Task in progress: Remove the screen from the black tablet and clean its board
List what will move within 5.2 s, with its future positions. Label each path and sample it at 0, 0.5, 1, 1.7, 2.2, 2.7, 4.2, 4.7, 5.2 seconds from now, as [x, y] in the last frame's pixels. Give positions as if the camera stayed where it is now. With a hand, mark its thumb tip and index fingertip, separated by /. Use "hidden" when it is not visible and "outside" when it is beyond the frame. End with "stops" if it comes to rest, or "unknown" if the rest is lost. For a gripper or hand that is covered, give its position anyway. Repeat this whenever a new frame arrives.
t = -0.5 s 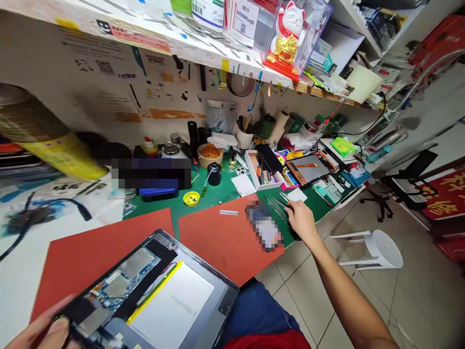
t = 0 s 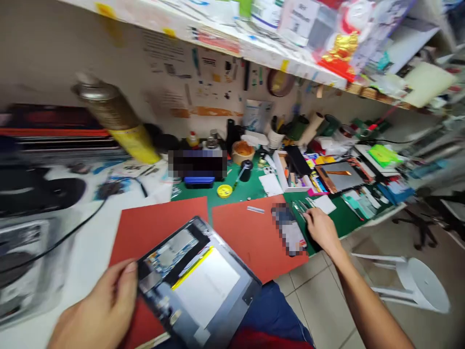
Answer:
opened black tablet: hidden [189, 291] [183, 306] [182, 301] [196, 293] [196, 288] hidden hidden [205, 290]
metal tweezers: [303, 208] [277, 213] [235, 265] [164, 271] outside outside [309, 208] [308, 223] [308, 223]
yellow-handled craft knife: [321, 218] [321, 218] [321, 218] [321, 218] hidden hidden hidden [312, 207] [287, 257]
right hand: [305, 215]/[306, 217] [287, 222]/[286, 221] [248, 267]/[248, 274] [199, 257]/[209, 250] outside outside [311, 210]/[306, 207] [319, 208]/[321, 211] unknown

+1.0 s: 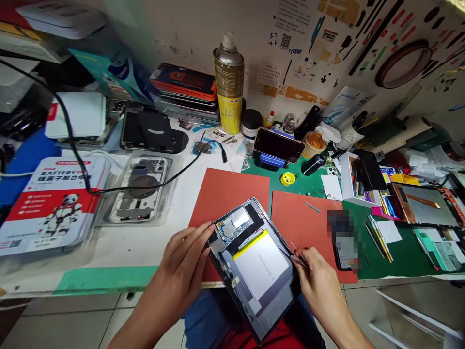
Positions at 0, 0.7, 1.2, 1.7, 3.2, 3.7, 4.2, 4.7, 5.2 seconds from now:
opened black tablet: [254, 269] [243, 264] [252, 263] [252, 259] hidden hidden [265, 264] [259, 270] [258, 268]
metal tweezers: [297, 253] [220, 259] [181, 309] [192, 297] [381, 227] [372, 242] stops
yellow-handled craft knife: [381, 240] [381, 240] hidden hidden hidden [373, 226] [338, 267] [272, 344] [264, 344]
left hand: [206, 252]/[217, 226] [215, 312]/[226, 306] [229, 302]/[242, 298] [230, 303]/[240, 312] unknown
right hand: [298, 258]/[294, 264] [266, 231]/[270, 227] [233, 304]/[227, 300] [228, 303]/[223, 301] [373, 229]/[364, 223] [383, 230]/[382, 234] unknown

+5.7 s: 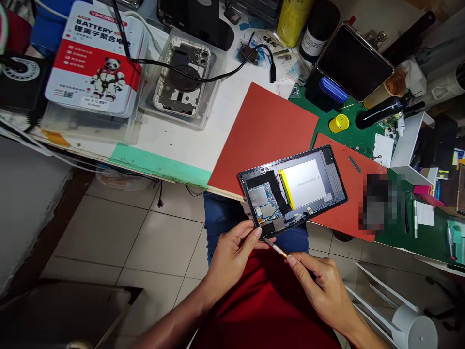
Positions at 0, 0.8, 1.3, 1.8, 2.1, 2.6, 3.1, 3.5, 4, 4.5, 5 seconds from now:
yellow-handled craft knife: [280, 251] [265, 255] [252, 261] [272, 239] [257, 205] [252, 201] [250, 200] [249, 199] [251, 199] [252, 198] [257, 194]
left hand: [263, 229]/[266, 224] [237, 240]/[244, 237] unknown
right hand: [290, 261]/[285, 273] [277, 264]/[268, 274] [267, 274]/[257, 276] [283, 256]/[271, 247] [264, 222]/[254, 204] [259, 219]/[251, 203] [255, 220]/[250, 202] [254, 221]/[250, 195] [259, 220]/[255, 194] [262, 216]/[256, 193] [270, 210]/[260, 192]

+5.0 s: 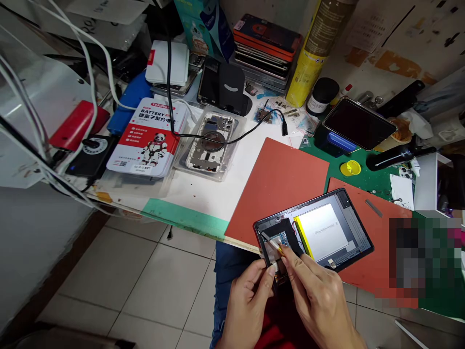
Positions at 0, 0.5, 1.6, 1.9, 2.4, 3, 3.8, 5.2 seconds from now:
right hand: [290, 268]/[280, 245] [287, 268]/[277, 246] [284, 277]/[278, 252] [281, 278]/[276, 252] [277, 277]/[274, 250] stops

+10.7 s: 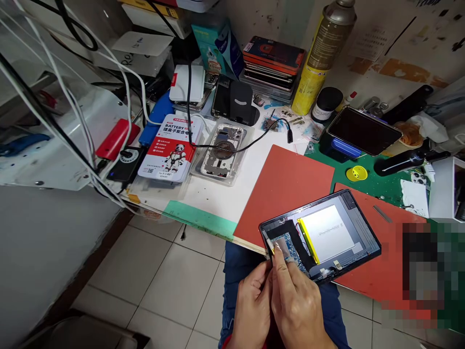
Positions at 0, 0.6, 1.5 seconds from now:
yellow-handled craft knife: [272, 249] [271, 246] [305, 267]
left hand: [282, 272]/[284, 264] [284, 273]/[286, 267] [260, 237]/[261, 232]
right hand: [279, 272]/[276, 247] [279, 270]/[277, 241] [310, 288]/[312, 267]

